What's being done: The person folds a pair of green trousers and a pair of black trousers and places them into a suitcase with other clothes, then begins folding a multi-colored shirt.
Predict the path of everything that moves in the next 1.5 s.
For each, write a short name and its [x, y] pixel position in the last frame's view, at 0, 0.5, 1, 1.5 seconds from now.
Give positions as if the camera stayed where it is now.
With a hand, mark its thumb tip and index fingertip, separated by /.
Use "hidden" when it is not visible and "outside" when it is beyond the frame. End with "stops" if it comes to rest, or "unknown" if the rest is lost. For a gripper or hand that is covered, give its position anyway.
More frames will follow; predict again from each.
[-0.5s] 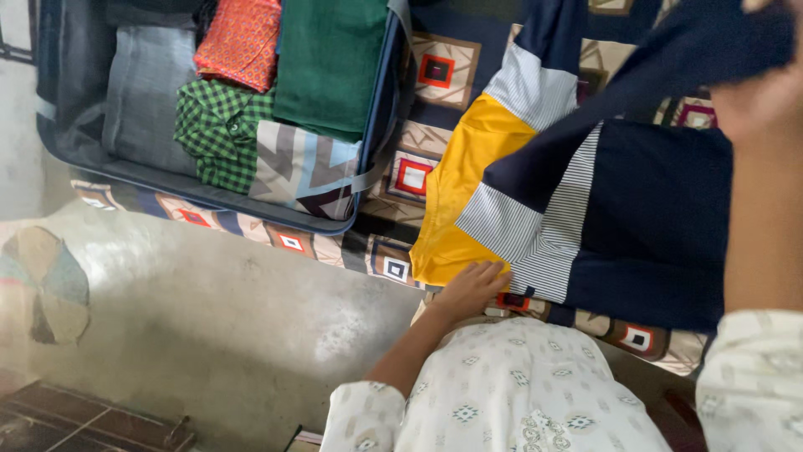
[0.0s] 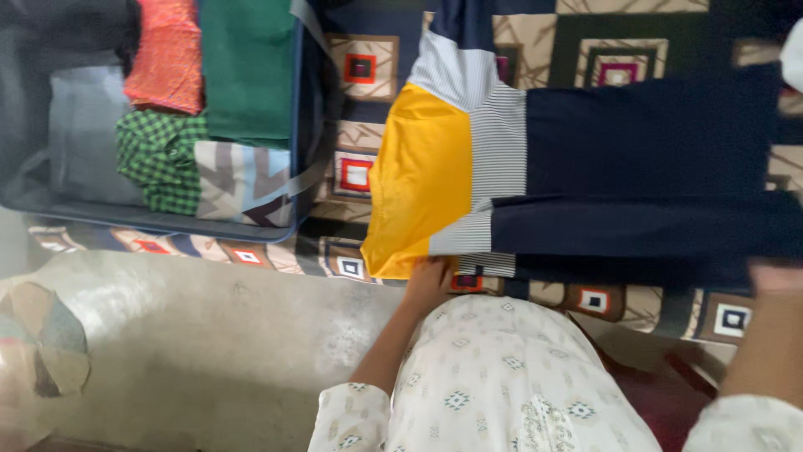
left hand: [453, 272]/[449, 256] [411, 249]/[414, 255] [397, 256]/[394, 247] [394, 261]/[392, 250]

